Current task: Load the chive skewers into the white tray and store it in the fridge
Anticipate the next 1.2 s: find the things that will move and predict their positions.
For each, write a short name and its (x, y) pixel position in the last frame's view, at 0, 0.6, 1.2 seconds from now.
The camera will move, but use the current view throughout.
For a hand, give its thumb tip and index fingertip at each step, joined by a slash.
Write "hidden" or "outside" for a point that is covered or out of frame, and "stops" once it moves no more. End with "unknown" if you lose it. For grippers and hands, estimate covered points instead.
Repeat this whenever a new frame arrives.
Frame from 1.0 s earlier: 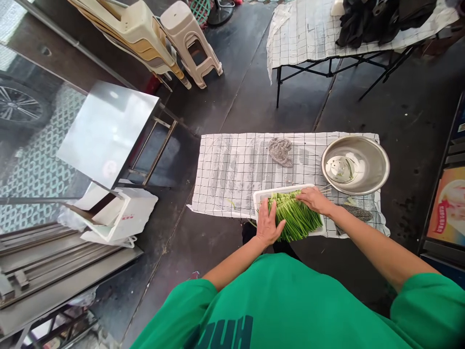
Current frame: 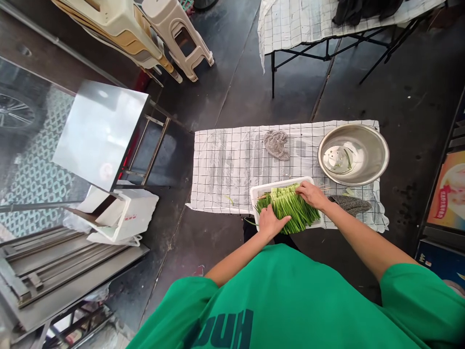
right hand: (298, 192)/(295, 193) (301, 195)/(298, 197) (298, 211)/(305, 198)

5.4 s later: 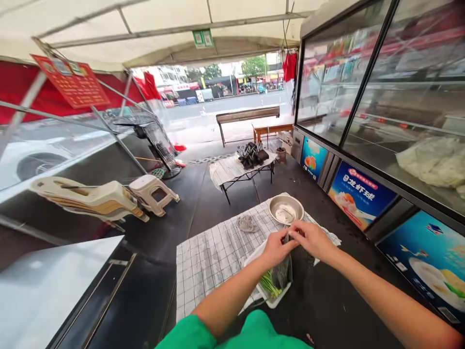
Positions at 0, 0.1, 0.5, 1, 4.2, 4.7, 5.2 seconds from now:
bunch of green chive skewers: (270, 282) (270, 282) (270, 282) (270, 282) outside hidden hidden
white plastic tray: (269, 274) (269, 274) (269, 274) (269, 274) outside outside hidden
dark gray cloth: (282, 265) (284, 263) (279, 251) (272, 253) (458, 335) outside hidden
left hand: (298, 241)/(297, 237) (291, 244)/(290, 233) (250, 254)/(257, 248) (226, 273)/(235, 261) unknown
right hand: (289, 231)/(294, 238) (287, 233)/(292, 241) (281, 234)/(288, 236) (290, 227)/(293, 226) outside unknown

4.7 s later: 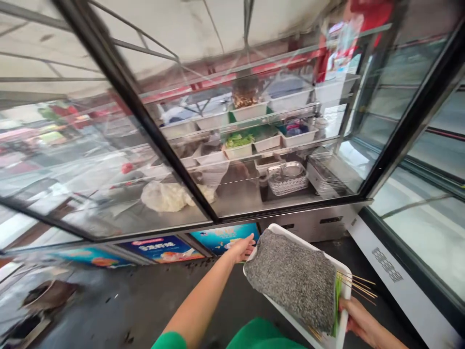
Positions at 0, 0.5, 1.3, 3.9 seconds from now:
bunch of green chive skewers: (336, 299) (407, 315) outside (270, 197)
white plastic tray: (299, 287) (365, 289) outside (260, 191)
dark gray cloth: (292, 279) (360, 279) outside (256, 184)
sliding glass fridge door: (265, 116) (273, 131) (343, 123) (156, 139)
left hand: (253, 233)/(255, 246) (345, 199)/(342, 197) (390, 165)/(383, 168) (231, 193)/(230, 195)

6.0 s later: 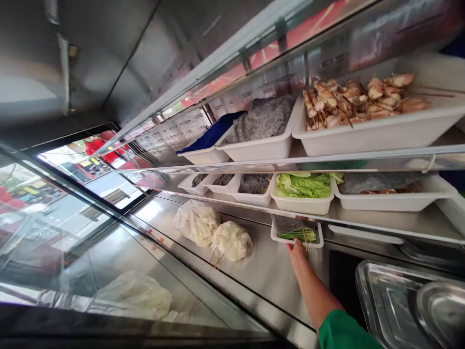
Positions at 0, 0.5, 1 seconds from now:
sliding glass fridge door: (94, 257) (94, 257) (89, 319)

